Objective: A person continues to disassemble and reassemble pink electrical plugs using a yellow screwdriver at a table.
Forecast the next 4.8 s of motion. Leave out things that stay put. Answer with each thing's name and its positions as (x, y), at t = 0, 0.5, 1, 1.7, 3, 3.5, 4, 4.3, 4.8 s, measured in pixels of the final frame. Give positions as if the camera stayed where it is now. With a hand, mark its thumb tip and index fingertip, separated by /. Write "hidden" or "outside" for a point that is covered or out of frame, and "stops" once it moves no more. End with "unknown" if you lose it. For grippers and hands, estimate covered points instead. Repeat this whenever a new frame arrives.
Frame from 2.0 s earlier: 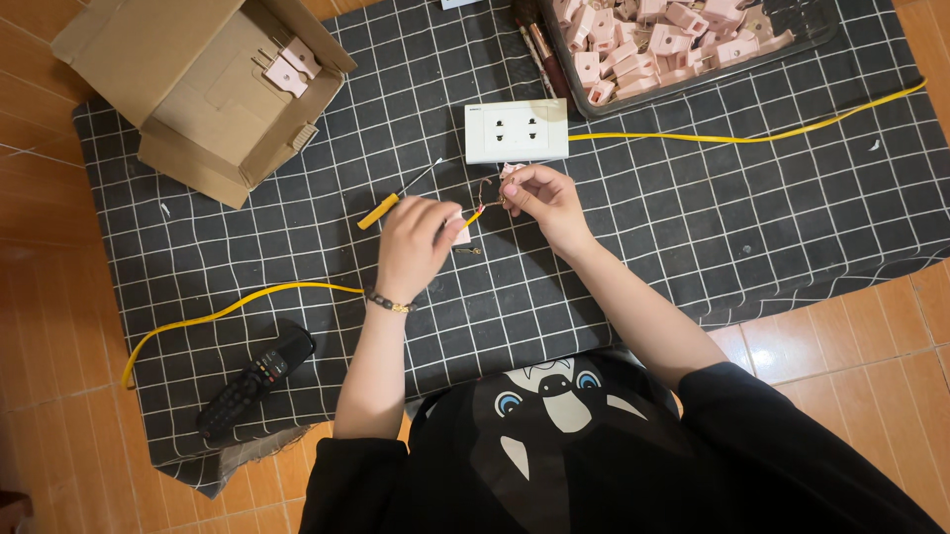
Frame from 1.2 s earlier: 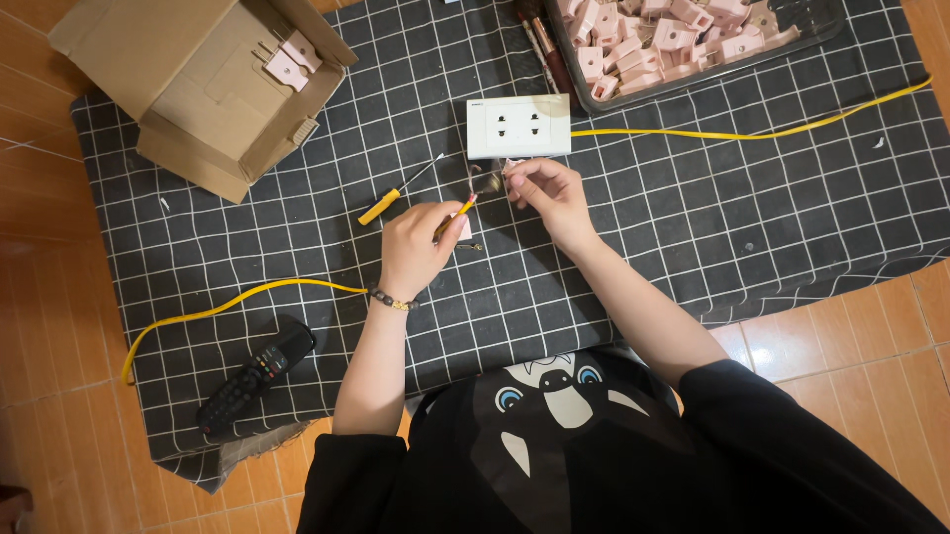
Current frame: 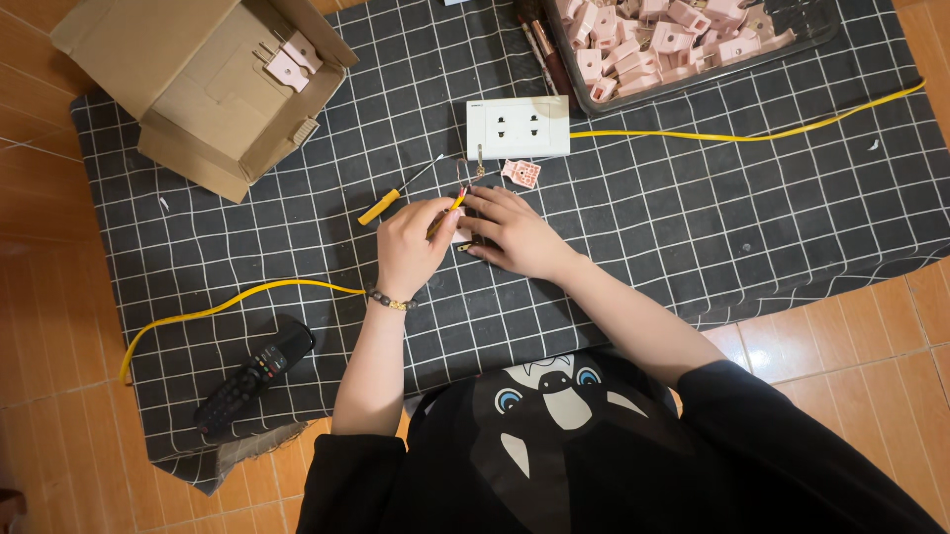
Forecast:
yellow cable with stripped end: (297, 282) (296, 282) (294, 281) (284, 270) (278, 271) (275, 274) (278, 255) stops
brass plug pin: (479, 160) (474, 160) (441, 136) (443, 138) (436, 127) (446, 134) (459, 121) (468, 128) (499, 163)
brass plug pin: (466, 246) (473, 238) (473, 238) (473, 238) (473, 238) (471, 237) (472, 223) (486, 197) (511, 150)
left hand: (458, 211)/(452, 202) (456, 209)/(450, 202) (427, 195)/(424, 182) (427, 183)/(426, 171) (422, 179)/(419, 168) (428, 187)/(425, 175) (431, 168)/(433, 153) (449, 167)/(446, 154) (469, 190)/(471, 181)
right hand: (467, 250)/(458, 222) (484, 233)/(482, 194) (513, 186)/(503, 179) (502, 182)/(495, 179) (469, 236)/(470, 202) (468, 239)/(469, 222) (477, 223)/(475, 218) (482, 159)/(486, 153) (523, 138)/(512, 132)

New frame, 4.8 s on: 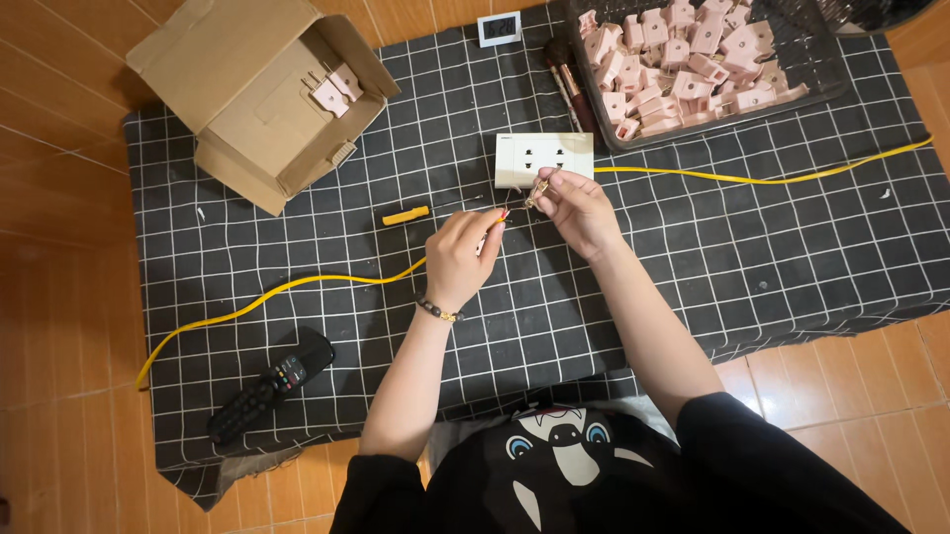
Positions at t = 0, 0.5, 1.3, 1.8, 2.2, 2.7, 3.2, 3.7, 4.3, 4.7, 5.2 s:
yellow screwdriver: (422, 211) (422, 211) (419, 191) (467, 215) (469, 214) (471, 219) (470, 213) (465, 219) (452, 203) (432, 209) (430, 210)
yellow cable with stripped end: (318, 277) (322, 273) (321, 296) stops
brass plug pin: (531, 197) (547, 243) (514, 205) stops
left hand: (502, 222)/(503, 213) (527, 252)/(512, 250) (405, 197)/(413, 185) (471, 219)/(469, 207) (469, 219)/(469, 207) (456, 216)/(467, 210) (462, 220)/(461, 200) (448, 209)/(459, 214) (447, 201)/(446, 195) (441, 206)/(439, 198) (496, 233)/(485, 228)
right hand: (552, 176)/(541, 169) (550, 179)/(550, 184) (551, 176)/(547, 169) (544, 181)/(541, 178) (542, 183)/(541, 182) (538, 191)/(538, 187) (537, 190)/(537, 185) (533, 192)/(533, 187) (537, 185)/(536, 180) stops

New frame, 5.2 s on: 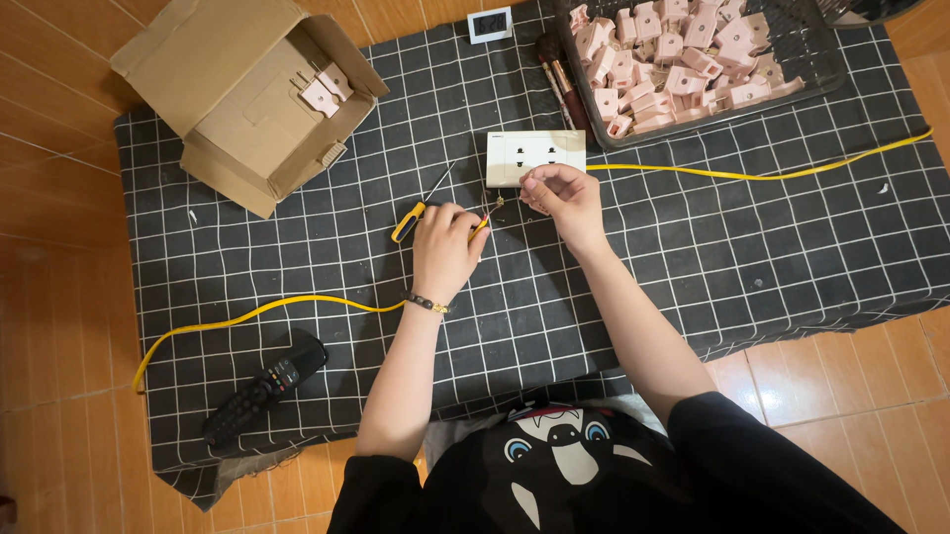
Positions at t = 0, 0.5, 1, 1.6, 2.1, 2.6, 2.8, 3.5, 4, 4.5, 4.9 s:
brass plug pin: (500, 199) (512, 190) (517, 201) (520, 211) (521, 228) (511, 228) (509, 227) (507, 225) (503, 227) stops
brass plug pin: (522, 182) (519, 182) (519, 186) (522, 188) (509, 208) (507, 211) (505, 213) (509, 205) (505, 211) (501, 222) (500, 222)
left hand: (488, 229)/(476, 224) (493, 222)/(487, 216) (495, 223)/(493, 218) (495, 220)/(497, 211) (497, 225)/(502, 228) (493, 228)/(497, 230) (492, 226)/(495, 228) (489, 223)/(492, 212) stops
right hand: (527, 179)/(528, 175) (522, 180)/(526, 178) (528, 174)/(527, 175) (529, 180)/(525, 181) (513, 201)/(509, 201) (506, 211)/(504, 204) (502, 216)/(502, 205) (509, 206)/(505, 200) (507, 212)/(502, 201) (502, 223)/(500, 212) (503, 224)/(501, 215)

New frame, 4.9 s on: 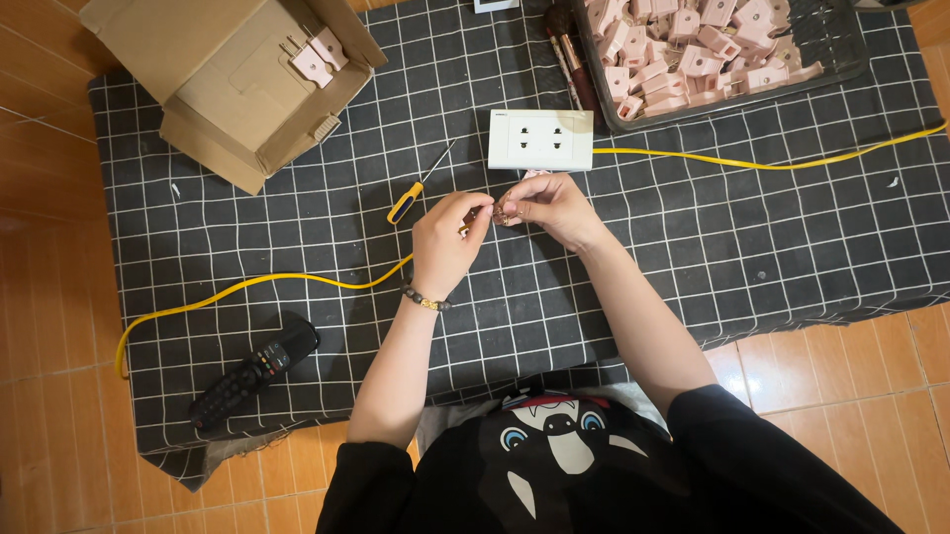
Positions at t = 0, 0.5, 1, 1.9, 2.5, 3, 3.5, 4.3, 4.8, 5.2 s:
yellow screwdriver: (416, 188) (416, 188) (416, 188) (416, 188) (416, 188) (416, 188) (416, 188) (431, 182) (434, 202) (429, 207)
brass plug pin: (500, 206) (503, 200) (503, 195) (497, 198) (497, 198) (501, 195) (499, 192) (504, 185) stops
left hand: (489, 206)/(492, 201) (492, 209)/(493, 205) (491, 212)/(490, 210) (485, 203)/(491, 199) (485, 203)/(486, 198) (488, 206)/(487, 203) (484, 208)/(485, 207) (431, 184)/(422, 173) (431, 200)/(432, 195) (422, 203)/(426, 203)
right hand: (502, 208)/(501, 199) (498, 200)/(498, 193) (497, 192)/(498, 191) (496, 197)/(497, 193) (494, 199)/(493, 196) (497, 193)/(495, 192) (493, 190)/(490, 191) (502, 182)/(500, 183) stops

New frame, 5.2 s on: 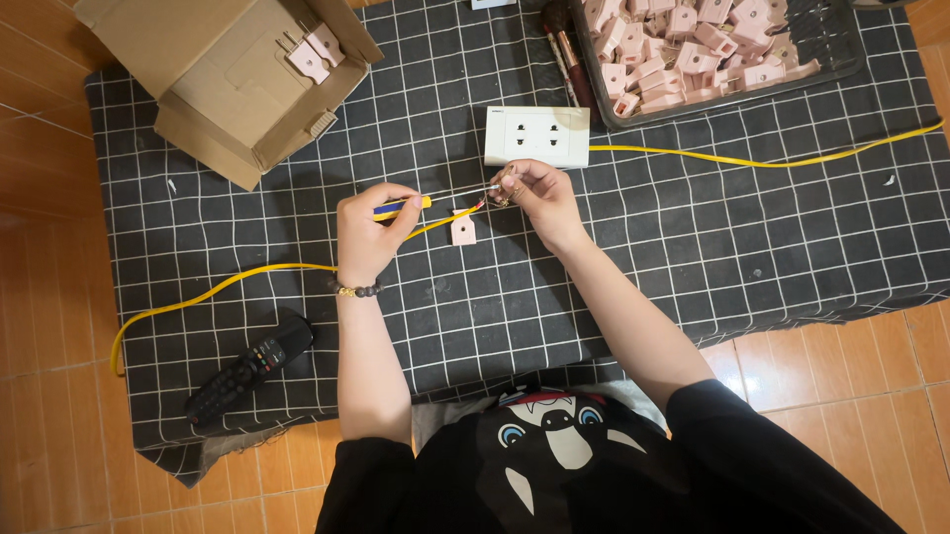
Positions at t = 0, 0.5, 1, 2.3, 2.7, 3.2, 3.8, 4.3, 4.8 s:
yellow screwdriver: (425, 202) (427, 203) (428, 202) (420, 185) (403, 174) (394, 181) stops
brass plug pin: (503, 200) (505, 203) (504, 200) (505, 198) (508, 200) (482, 148) (476, 142) (484, 148) (498, 152)
brass plug pin: (502, 181) (501, 183) (501, 182) (503, 177) (505, 178) (464, 132) (458, 129) (466, 136) (472, 133)
pink plug half with ribbed interior: hidden hidden hidden hidden hidden (535, 180) (535, 180) (541, 172) (491, 202)
left hand: (418, 198)/(422, 198) (416, 196)/(423, 198) (415, 192)/(423, 190) (410, 185)/(415, 169) (413, 177)/(410, 168) (453, 192)/(451, 185) (451, 189)/(447, 181) (457, 194)/(453, 184) (474, 202)/(477, 198)
right hand: (503, 176)/(501, 177) (501, 182)/(502, 181) (501, 180)/(504, 178) (503, 173)/(504, 172) (503, 174)/(504, 175) (619, 129)/(562, 157) (524, 183)/(530, 171) (529, 193)/(524, 182) (481, 217)/(483, 184)

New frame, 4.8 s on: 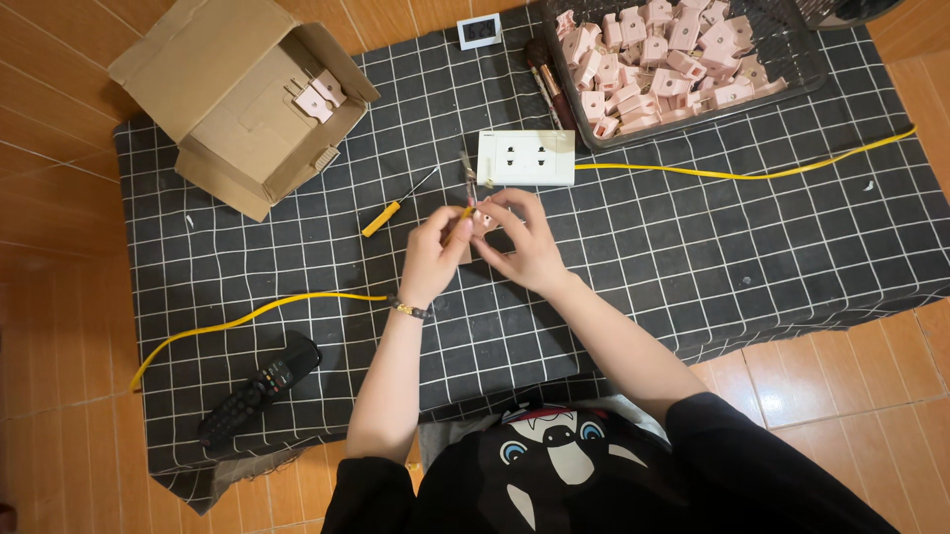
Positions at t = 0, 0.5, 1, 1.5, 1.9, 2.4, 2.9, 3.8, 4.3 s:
yellow cable with stripped end: (309, 295) (309, 295) (309, 295) (310, 294) (309, 293) (308, 300) (307, 315) (310, 325) (312, 327)
brass plug pin: (490, 175) (485, 174) (501, 182) (511, 177) (513, 182) (503, 192) hidden hidden hidden
brass plug pin: (465, 159) (463, 167) (483, 170) (490, 171) (494, 175) (484, 190) hidden hidden hidden
pink plug half with ribbed interior: (484, 221) (486, 211) (510, 191) (496, 195) (498, 199) (491, 210) (475, 231) stops
left hand: (470, 222)/(472, 219) (474, 221)/(476, 223) (479, 223)/(478, 212) (485, 225)/(479, 222) (489, 227)/(483, 224) (473, 220)/(470, 209) (471, 224)/(476, 210) stops
right hand: (477, 236)/(476, 205) (486, 215)/(477, 200) (514, 189)/(498, 181) (503, 201)/(485, 181) (496, 201)/(486, 179) (488, 208)/(478, 198) (468, 240)/(457, 239) (475, 264)/(459, 227) (473, 256)/(459, 226)

